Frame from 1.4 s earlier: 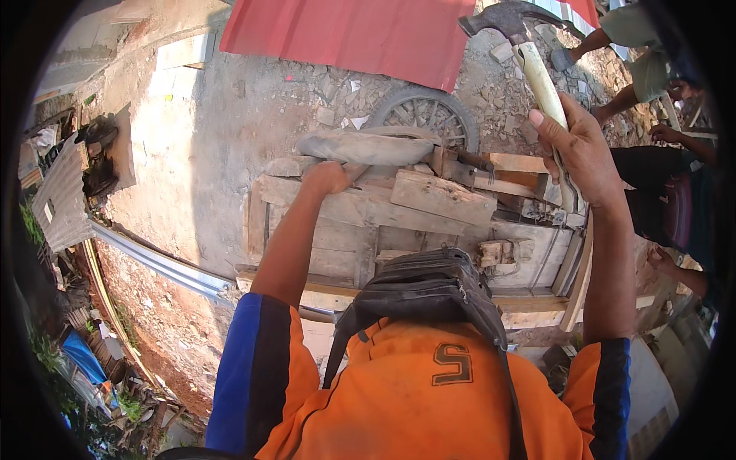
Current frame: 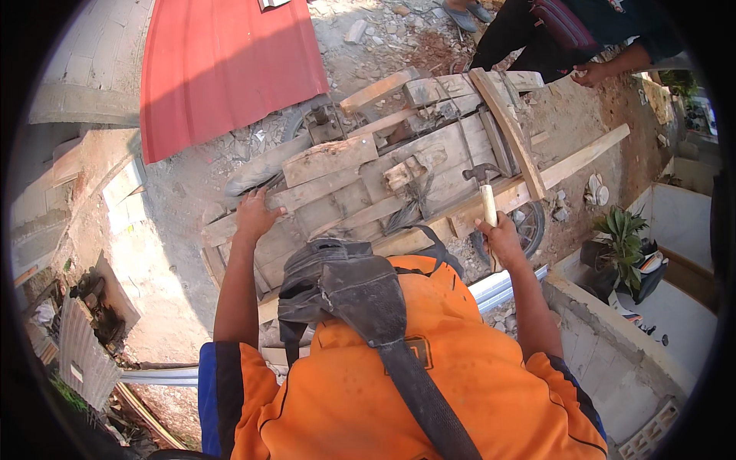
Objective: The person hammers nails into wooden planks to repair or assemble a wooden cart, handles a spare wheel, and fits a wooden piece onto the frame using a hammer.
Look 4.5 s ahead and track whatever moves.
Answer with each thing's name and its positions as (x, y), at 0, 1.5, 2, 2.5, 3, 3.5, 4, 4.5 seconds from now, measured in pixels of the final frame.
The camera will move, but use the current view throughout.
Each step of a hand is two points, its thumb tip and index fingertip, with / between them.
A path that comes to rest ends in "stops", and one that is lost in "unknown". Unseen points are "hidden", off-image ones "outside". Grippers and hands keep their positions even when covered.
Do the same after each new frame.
claw hammer with white handle: (488, 201) (441, 160) (387, 157) (363, 90) (366, 95) (377, 105) (406, 103) (395, 107)
left hand: (286, 210)/(268, 189) (333, 199)/(315, 148) (338, 201)/(318, 152) (339, 201)/(319, 153) (334, 159)/(306, 134) (332, 149)/(313, 131) (334, 100)/(295, 110) (338, 106)/(299, 106)
right hand: (476, 221)/(484, 224) (435, 180)/(444, 185) (388, 168)/(399, 169) (364, 98)/(376, 111) (369, 99)/(380, 113) (377, 113)/(386, 124) (406, 115)/(415, 125) (396, 117)/(406, 127)

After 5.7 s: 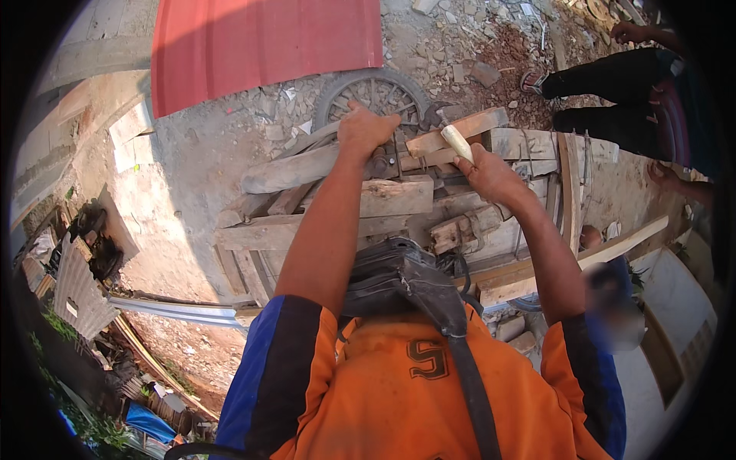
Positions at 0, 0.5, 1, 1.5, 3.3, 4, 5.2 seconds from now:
claw hammer with white handle: (457, 143) (470, 152) (536, 152) (532, 178) (485, 91) (516, 113) (518, 118)
left hand: (395, 119)/(348, 107) (426, 104)/(399, 67) (439, 139)/(433, 117) (436, 144)/(435, 130) (428, 141)/(425, 123) (430, 147)/(424, 130) (431, 135)/(426, 125)
right hand: (459, 155)/(473, 157) (464, 165)/(467, 175) (521, 174)/(528, 171) (530, 200)/(539, 188) (462, 49)/(466, 61) (511, 50)/(508, 67) (511, 61)/(513, 78)

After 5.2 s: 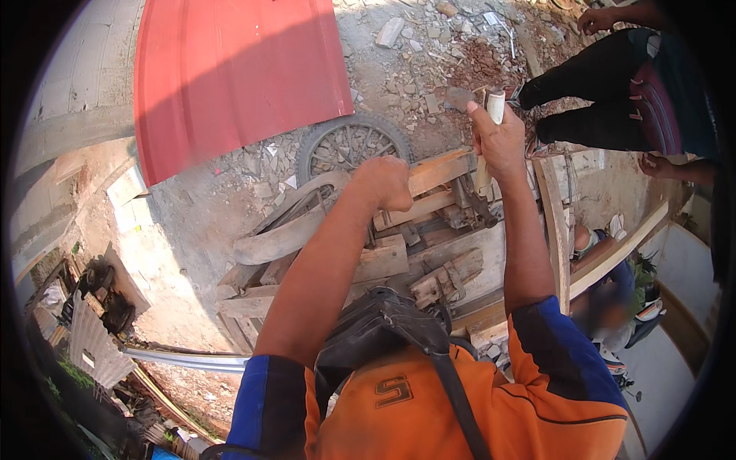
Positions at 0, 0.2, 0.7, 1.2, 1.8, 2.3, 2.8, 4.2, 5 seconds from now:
claw hammer with white handle: (483, 161) (465, 138) (472, 142) (454, 129) (473, 143) (491, 160) (547, 181) (544, 237) hidden
short orange-brown wooden block: (435, 171) (429, 171) (430, 170) (430, 171) (430, 169) (438, 168) (456, 158) (300, 116) (253, 341)
left hand: (397, 192)/(393, 181) (396, 196)/(393, 179) (393, 195)/(388, 186) (400, 191)/(393, 181) (396, 192)/(391, 183) (406, 190)/(400, 176) (482, 190)/(444, 168) (252, 114)/(263, 120) (257, 376)/(255, 346)
right hand: (466, 100)/(473, 116) (432, 81)/(440, 93) (445, 86)/(453, 95) (418, 96)/(425, 100) (448, 90)/(456, 92) (482, 113)/(493, 113) (543, 147)/(553, 154) (541, 217)/(550, 223) (521, 242)/(529, 244)

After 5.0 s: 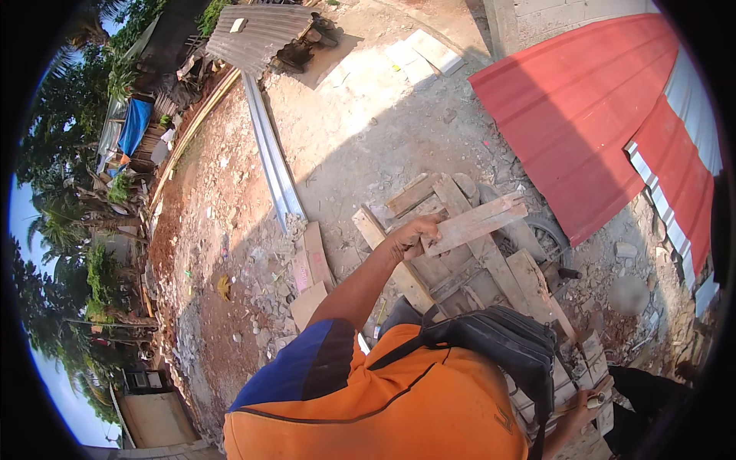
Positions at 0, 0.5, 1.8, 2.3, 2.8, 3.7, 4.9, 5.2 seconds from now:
claw hammer with white handle: hidden hidden (574, 411) (525, 424) (557, 395) stops
short orange-brown wooden block: (474, 224) (414, 228) hidden hidden hidden hidden hidden hidden
left hand: (438, 231)/(453, 224) (397, 240)/(408, 237) (370, 221)/(348, 204) (555, 284)/(574, 244) (528, 275)/(528, 257) (530, 272)/(522, 262) (522, 273)/(517, 263) (523, 273)/(516, 261)
right hand: (585, 387)/(584, 393) (596, 333)/(598, 340) (571, 393)/(572, 404) (524, 409)/(522, 419) (559, 380)/(556, 389) (543, 303)/(543, 306) (529, 336)/(539, 332) (527, 337)/(539, 328)

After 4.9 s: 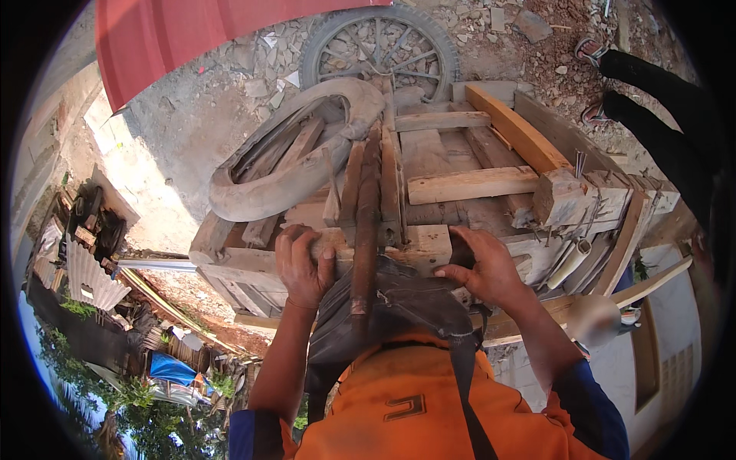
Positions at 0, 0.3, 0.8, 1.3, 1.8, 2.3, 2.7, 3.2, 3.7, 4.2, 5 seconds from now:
left hand: (332, 244)/(316, 234) (331, 251)/(310, 238) (326, 257)/(305, 245) (327, 265)/(301, 254) (327, 263)/(306, 251) (311, 227)/(304, 216) (302, 196)/(307, 195) (293, 162)/(290, 163) (280, 159)/(275, 156) (301, 205)/(272, 173) (382, 169)/(395, 169)
right hand: (442, 273)/(456, 232) (438, 283)/(447, 239) (435, 285)/(445, 245) (437, 290)/(447, 251) (438, 289)/(444, 252) (440, 259)/(443, 234) (459, 274)/(481, 249) (549, 324)/(540, 315) (540, 300)/(530, 285) (537, 301)/(530, 290) (489, 185)/(489, 182)

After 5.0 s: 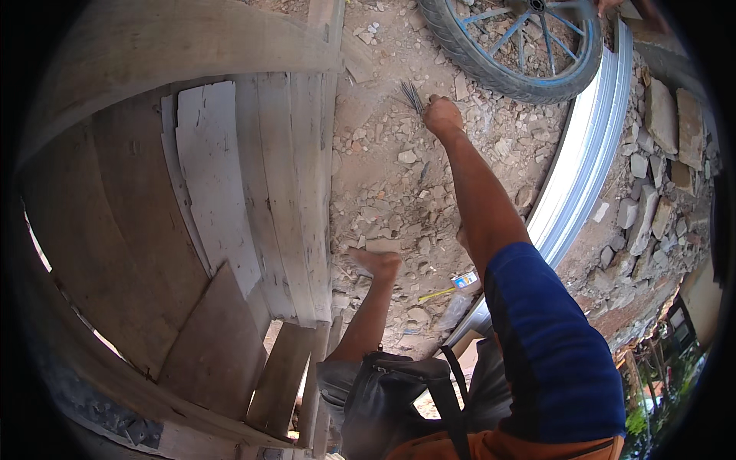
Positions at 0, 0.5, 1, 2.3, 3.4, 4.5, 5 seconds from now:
claw hammer with white handle: (58, 285) (58, 285) (58, 285) (58, 285) (93, 232) (78, 358) (85, 347)
bunch of long nails: (411, 97) (432, 103) (456, 135) hidden (141, 434) (128, 437) (124, 417)
left hand: (350, 246)/(369, 228) (365, 247)/(390, 234) (214, 328)/(233, 312) (171, 398)/(164, 389) (183, 400)/(184, 393) (185, 407)/(181, 401) (182, 404)/(175, 399)
right hand: (429, 106)/(432, 103) (442, 117)/(446, 116) (455, 143)/(455, 142) (157, 409)/(162, 399) (67, 201)/(136, 185) (98, 358)/(90, 354) (106, 346)/(98, 338)

